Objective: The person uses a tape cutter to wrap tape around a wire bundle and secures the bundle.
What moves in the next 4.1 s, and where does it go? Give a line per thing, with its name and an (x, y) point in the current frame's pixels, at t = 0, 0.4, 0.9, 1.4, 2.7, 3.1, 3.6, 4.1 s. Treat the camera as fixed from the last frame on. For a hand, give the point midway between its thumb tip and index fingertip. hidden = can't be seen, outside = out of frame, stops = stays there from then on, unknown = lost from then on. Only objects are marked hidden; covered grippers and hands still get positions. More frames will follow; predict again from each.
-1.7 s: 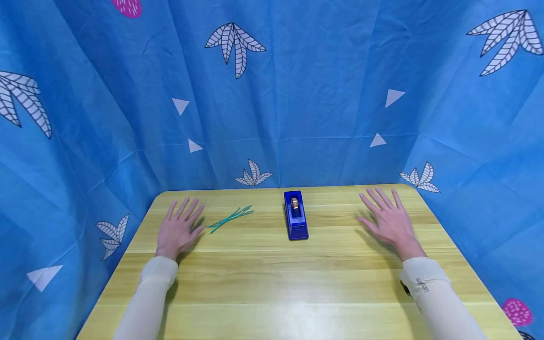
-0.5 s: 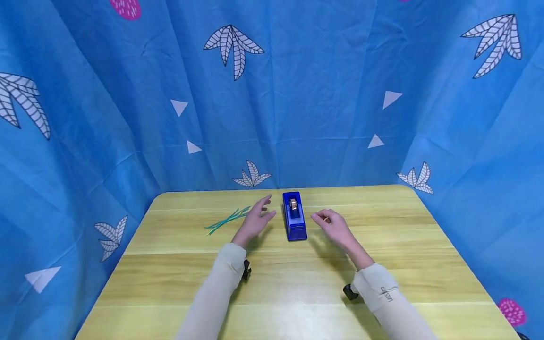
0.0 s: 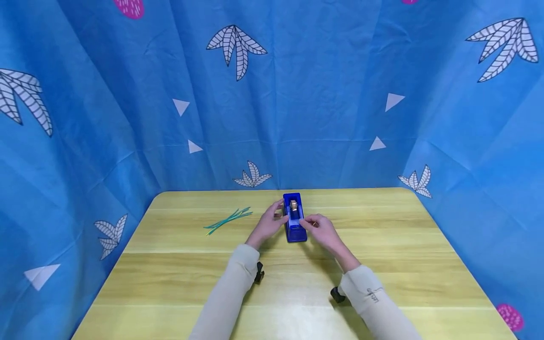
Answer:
right hand: (302, 221) (300, 222) (299, 223) (299, 222) (300, 218) (301, 221) (301, 225) (301, 232)

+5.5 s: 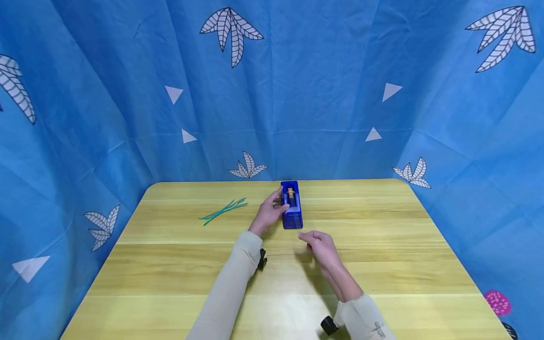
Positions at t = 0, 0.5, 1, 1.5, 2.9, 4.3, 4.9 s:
clear tape strip: (296, 222) (297, 227) (298, 229) (299, 231) (297, 238) (296, 243) (296, 245)
right hand: (300, 237) (300, 244) (303, 248) (303, 252) (301, 264) (301, 276) (300, 279)

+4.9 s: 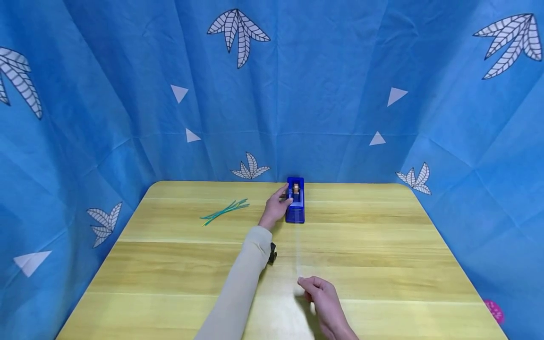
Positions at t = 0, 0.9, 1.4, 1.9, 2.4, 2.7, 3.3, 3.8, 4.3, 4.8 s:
left hand: (291, 190) (291, 190) (291, 190) (290, 190) (290, 190) (280, 191) (230, 193) (217, 204) (222, 212) (222, 214)

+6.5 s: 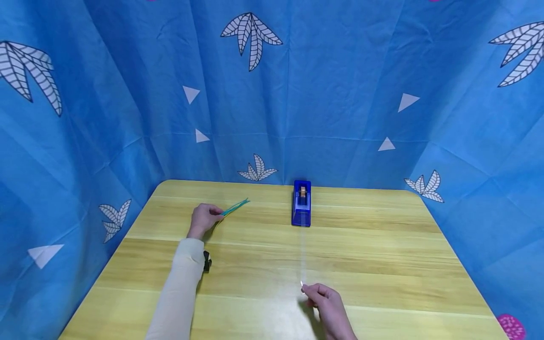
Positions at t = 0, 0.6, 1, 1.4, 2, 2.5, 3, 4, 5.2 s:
green wire bundle: (227, 212) (228, 215) (230, 216) (233, 214) (235, 215) (236, 214) (237, 214) (251, 227) (301, 264)
left hand: (226, 214) (228, 217) (230, 218) (232, 217) (234, 217) (234, 215) (235, 214) (246, 226) (293, 261)

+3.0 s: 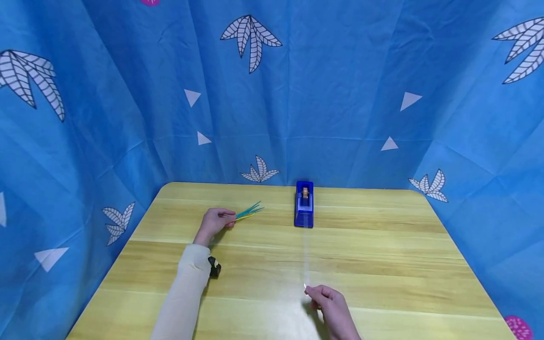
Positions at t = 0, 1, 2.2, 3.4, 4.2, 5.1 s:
green wire bundle: (239, 215) (252, 228) (303, 266) (313, 281) stops
left hand: (237, 215) (248, 228) (295, 263) (303, 276) stops

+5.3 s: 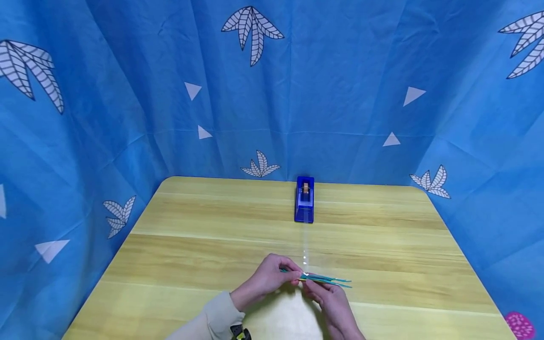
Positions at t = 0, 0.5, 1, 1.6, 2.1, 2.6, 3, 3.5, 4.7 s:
right hand: (305, 277) (306, 275) (308, 273) (308, 271) (308, 270) (308, 270) (319, 266) (328, 272) (327, 272)

